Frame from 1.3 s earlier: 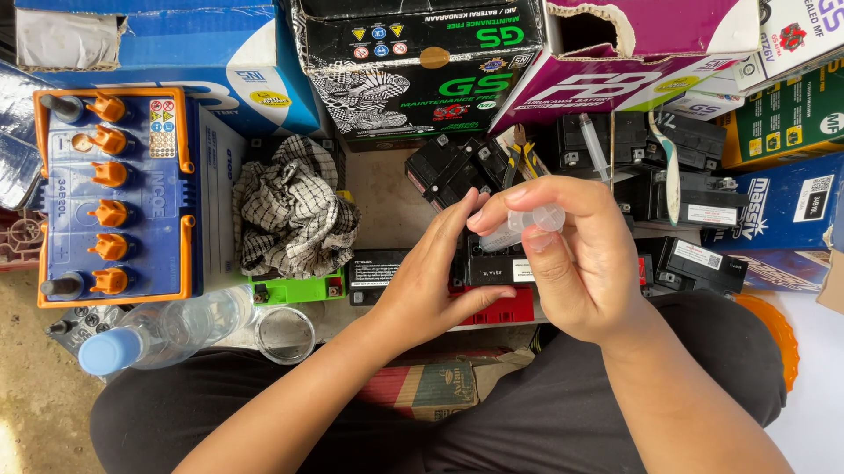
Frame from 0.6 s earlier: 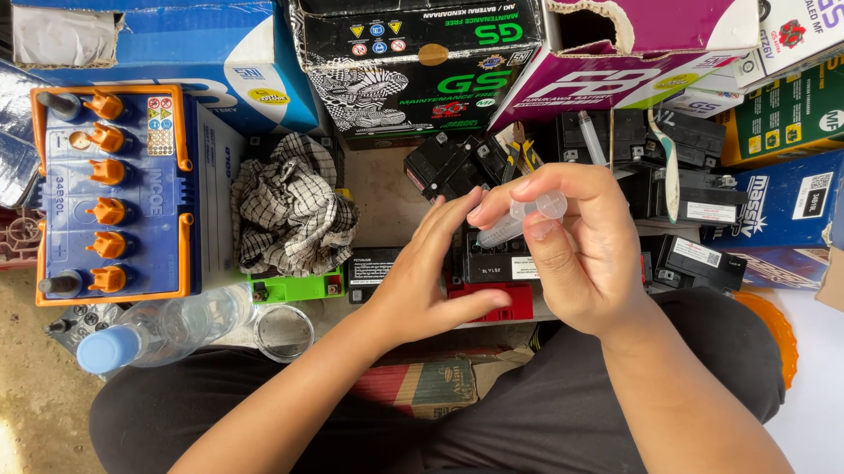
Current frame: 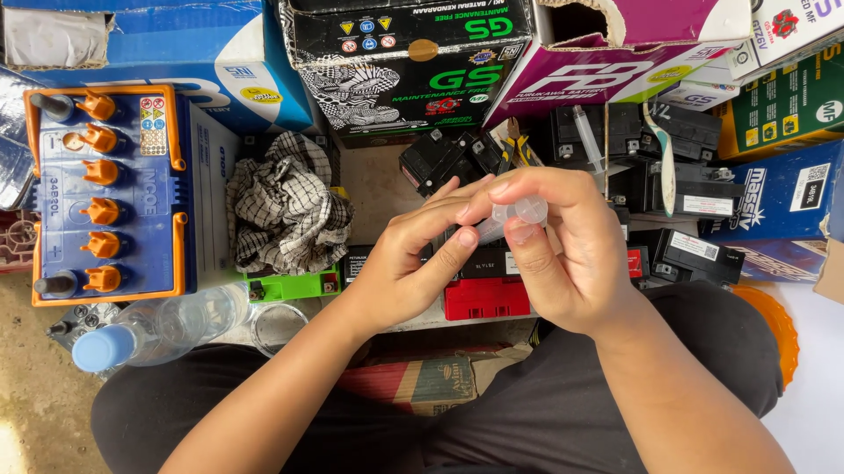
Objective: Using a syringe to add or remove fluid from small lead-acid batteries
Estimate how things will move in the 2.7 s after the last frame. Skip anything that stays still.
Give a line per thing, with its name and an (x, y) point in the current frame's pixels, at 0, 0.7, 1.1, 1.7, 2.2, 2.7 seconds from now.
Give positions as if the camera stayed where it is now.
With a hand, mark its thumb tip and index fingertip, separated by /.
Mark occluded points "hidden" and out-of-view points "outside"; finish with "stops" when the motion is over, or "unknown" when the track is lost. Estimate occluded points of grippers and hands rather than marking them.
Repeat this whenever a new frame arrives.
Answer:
clear plastic syringe: (504, 220) (502, 206) (507, 196) (511, 200) (516, 199) (519, 200)
left hand: (471, 237)/(497, 207) (479, 238)/(497, 211) (487, 236)/(504, 213) stops
right hand: (514, 224)/(504, 197) (524, 203)/(489, 153) (525, 177)/(499, 156) (531, 192)/(514, 162) (539, 189)/(521, 155) (546, 189)/(523, 158)

